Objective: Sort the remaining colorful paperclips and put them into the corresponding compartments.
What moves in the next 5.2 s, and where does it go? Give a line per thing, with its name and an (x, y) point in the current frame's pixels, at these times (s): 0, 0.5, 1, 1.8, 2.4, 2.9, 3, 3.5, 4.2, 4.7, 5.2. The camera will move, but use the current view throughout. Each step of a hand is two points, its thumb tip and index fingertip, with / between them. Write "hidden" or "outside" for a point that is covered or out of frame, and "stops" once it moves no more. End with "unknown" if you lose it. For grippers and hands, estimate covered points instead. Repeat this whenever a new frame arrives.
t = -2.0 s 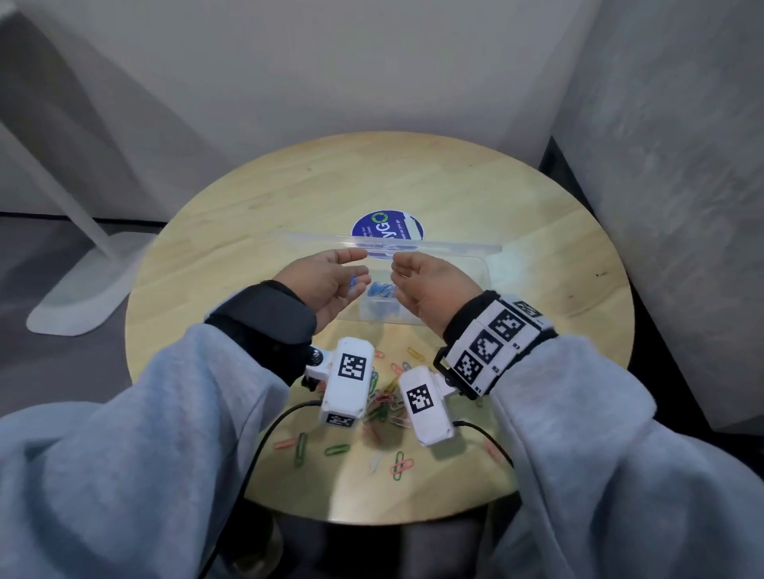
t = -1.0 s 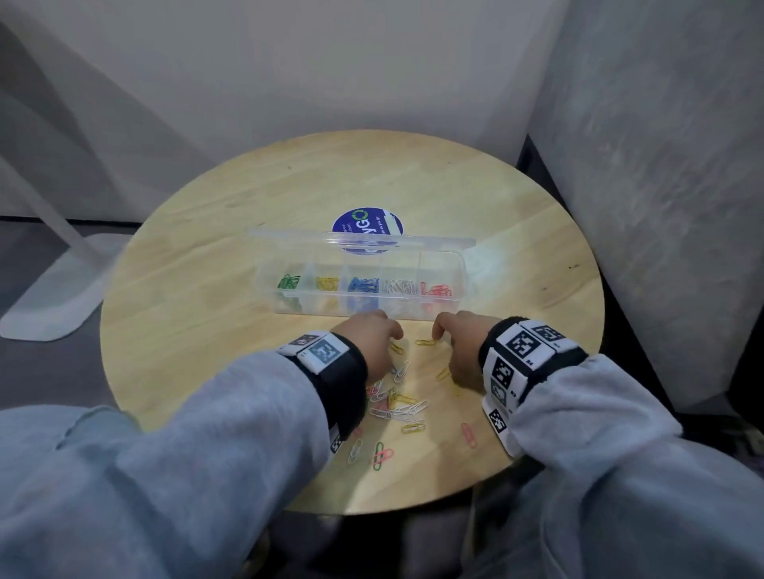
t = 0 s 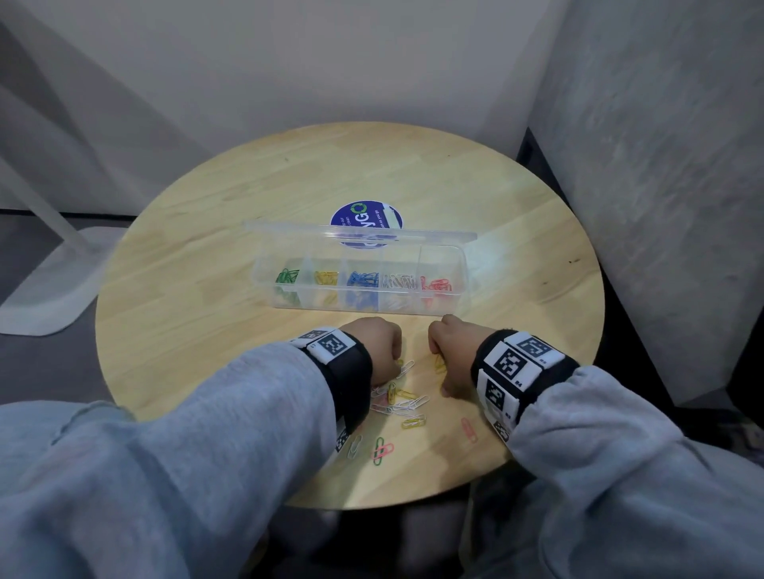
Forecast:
left hand: (390, 359)/(396, 354) (385, 361)/(393, 362) (384, 345)/(394, 339) (391, 391)/(414, 385) (401, 395)/(398, 392) (380, 356)/(373, 349) (372, 346)/(362, 338) (337, 312)/(355, 313) (371, 370)/(357, 371) (361, 390)/(363, 380) (368, 378)/(362, 376)
right hand: (443, 390)/(436, 347) (447, 375)/(435, 359) (441, 379)/(439, 375) (454, 338)/(448, 344) (428, 406)/(428, 402) (489, 377)/(508, 375) (478, 381)/(505, 378) (455, 374)/(462, 370) (440, 393)/(434, 395) (414, 430)/(413, 418) (419, 355)/(433, 346)

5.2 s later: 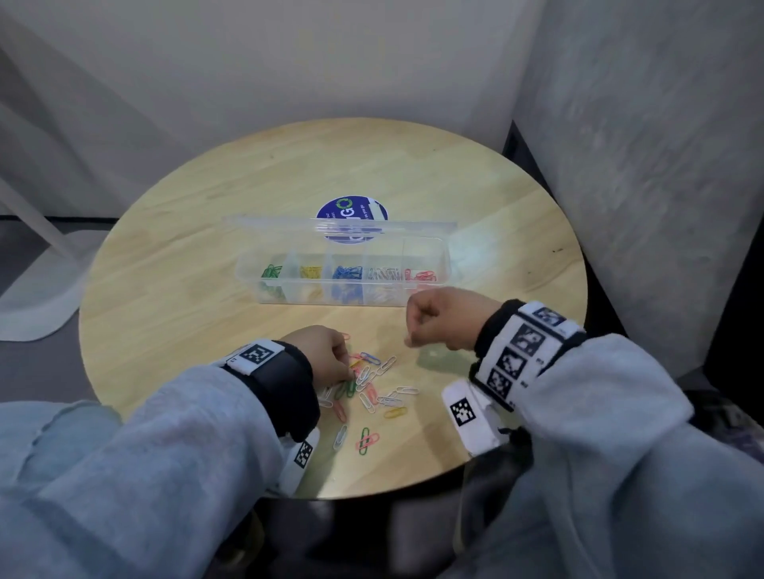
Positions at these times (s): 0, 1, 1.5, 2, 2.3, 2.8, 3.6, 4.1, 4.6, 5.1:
bunch of yellow paperclips: hidden (296, 339) (254, 316) (185, 298) (215, 297) (279, 256) hidden hidden hidden hidden
bunch of yellow paperclips: hidden hidden hidden (393, 323) (357, 299) hidden hidden hidden hidden hidden
left hand: (353, 370)/(347, 368) (311, 327)/(325, 319) (260, 279)/(285, 292) (166, 251)/(214, 268) (200, 262)/(241, 268) (271, 235)/(296, 234) (364, 369)/(354, 363) (369, 389)/(363, 381) (335, 347)/(327, 344) (323, 323)/(343, 311)
right hand: (402, 345)/(415, 335) (397, 414)/(396, 399) (394, 392)/(392, 400) (377, 320)/(371, 311) (343, 291)/(331, 294) (336, 258)/(324, 234) (403, 395)/(422, 381) (381, 394)/(389, 381) (406, 374)/(402, 379) (419, 331)/(403, 331)

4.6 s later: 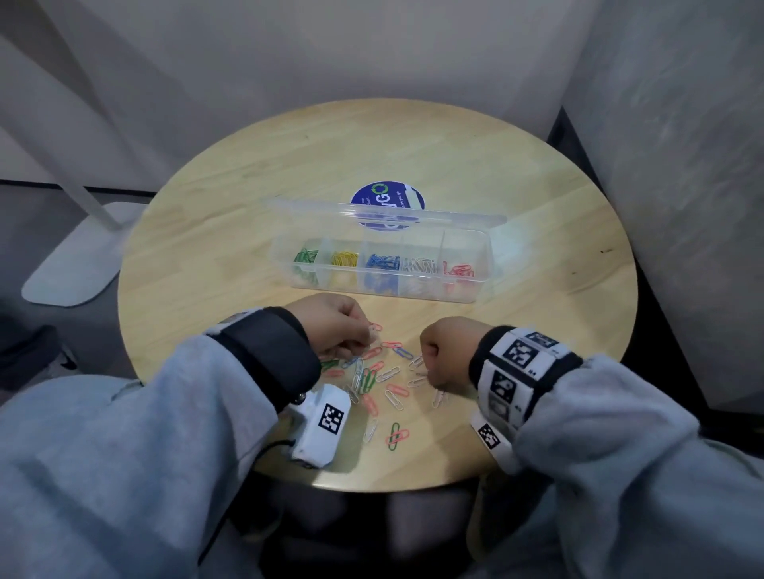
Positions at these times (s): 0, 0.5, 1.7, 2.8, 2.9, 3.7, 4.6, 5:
bunch of white paperclips: hidden (457, 332) hidden (466, 322) (468, 323) (452, 311) hidden hidden
left hand: (369, 338)/(362, 336) (359, 313)/(381, 303) (383, 356)/(378, 348) (435, 400)/(419, 384) (432, 405)/(419, 380) (404, 350)/(401, 355) (330, 331)/(332, 332) (344, 392)/(347, 383)
right hand: (439, 372)/(436, 376) (456, 328)/(441, 327) (435, 382)/(431, 369) (452, 343)/(464, 341) (453, 344)/(465, 341) (449, 312)/(435, 315) (380, 404)/(385, 388) (406, 380)/(407, 382)

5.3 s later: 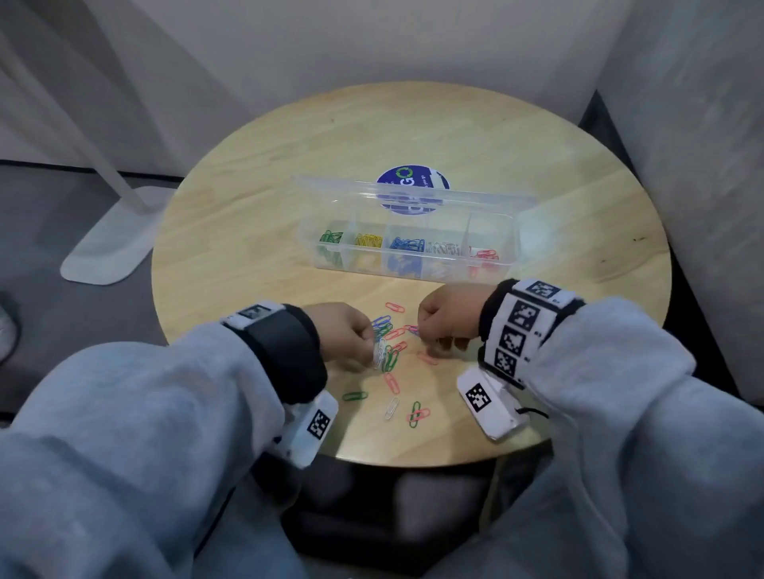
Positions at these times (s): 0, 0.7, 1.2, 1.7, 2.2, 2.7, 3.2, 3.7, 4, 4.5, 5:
bunch of white paperclips: hidden (267, 241) (284, 267) hidden hidden hidden (326, 295) (314, 297) hidden hidden hidden
bunch of white paperclips: hidden hidden hidden hidden hidden (431, 342) (427, 355) hidden hidden hidden (504, 268)
left hand: (366, 359)/(365, 356) (271, 235)/(282, 224) (293, 243)/(290, 252) (370, 334)/(358, 331) (381, 349)/(375, 348) (386, 345)/(380, 348) (346, 279)/(340, 280) (343, 279)/(336, 280) (374, 317)/(375, 310) (400, 348)/(406, 342) (405, 358)/(411, 358)
right hand: (430, 341)/(430, 340) (402, 315)/(398, 318) (407, 324)/(405, 319) (414, 318)/(414, 320) (419, 331)/(419, 323) (426, 341)/(427, 339) (405, 351)/(401, 356) (401, 407)/(396, 403) (414, 340)/(417, 335) (473, 267)/(483, 265) (483, 254)/(488, 259)

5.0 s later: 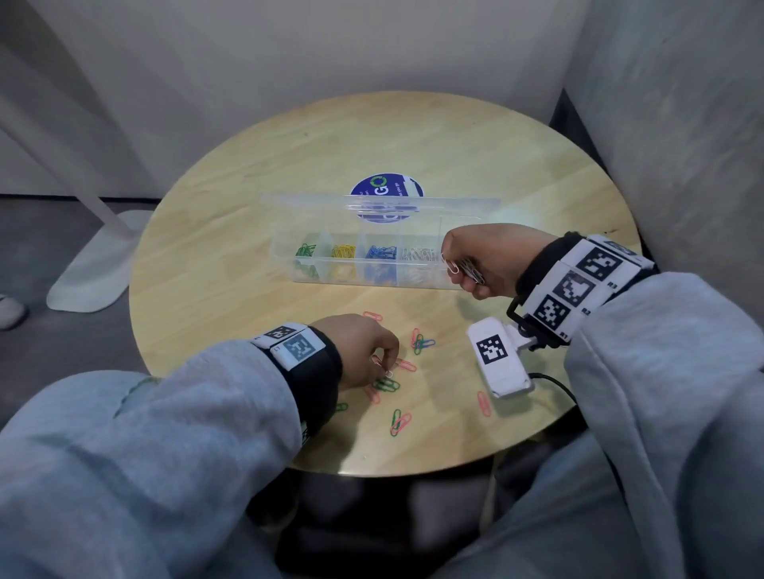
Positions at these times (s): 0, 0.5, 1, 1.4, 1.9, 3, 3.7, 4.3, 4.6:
bunch of white paperclips: hidden hidden (321, 295) (360, 254) hidden hidden hidden hidden hidden
bunch of white paperclips: (469, 271) (462, 279) (432, 246) hidden hidden hidden hidden hidden hidden
left hand: (382, 367)/(389, 367) (380, 367)/(381, 368) (344, 280)/(343, 280) (383, 236)/(378, 235) (420, 218)/(426, 216) (422, 340)/(410, 342) (388, 331)/(372, 331) (346, 355)/(350, 344) (322, 359)/(331, 353)
right hand: (450, 259)/(453, 264) (449, 271)/(446, 270) (433, 243)/(421, 233) (428, 236)/(432, 232) (464, 262)/(451, 267) (476, 391)/(490, 380) (446, 318)/(447, 314) (415, 360)/(411, 344) (403, 365)/(403, 328)

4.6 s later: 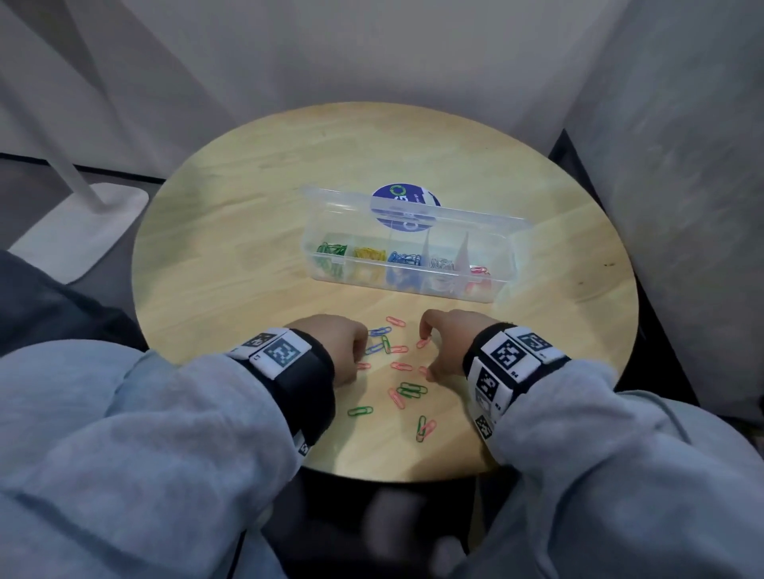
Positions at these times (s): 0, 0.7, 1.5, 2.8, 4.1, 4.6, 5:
bunch of pink paperclips: hidden (327, 289) hidden hidden hidden (333, 318) (312, 307)
left hand: (348, 360)/(356, 355) (327, 305)/(314, 296) (275, 327)/(261, 326) (286, 345)/(274, 344) (306, 340)/(301, 335) (331, 323)/(315, 312) (331, 297)/(334, 282)
right hand: (427, 372)/(426, 336) (429, 368)/(439, 370) (424, 318)/(408, 313) (411, 312)/(414, 321) (396, 367)/(398, 352) (407, 364)/(409, 368) (403, 348)/(410, 345)

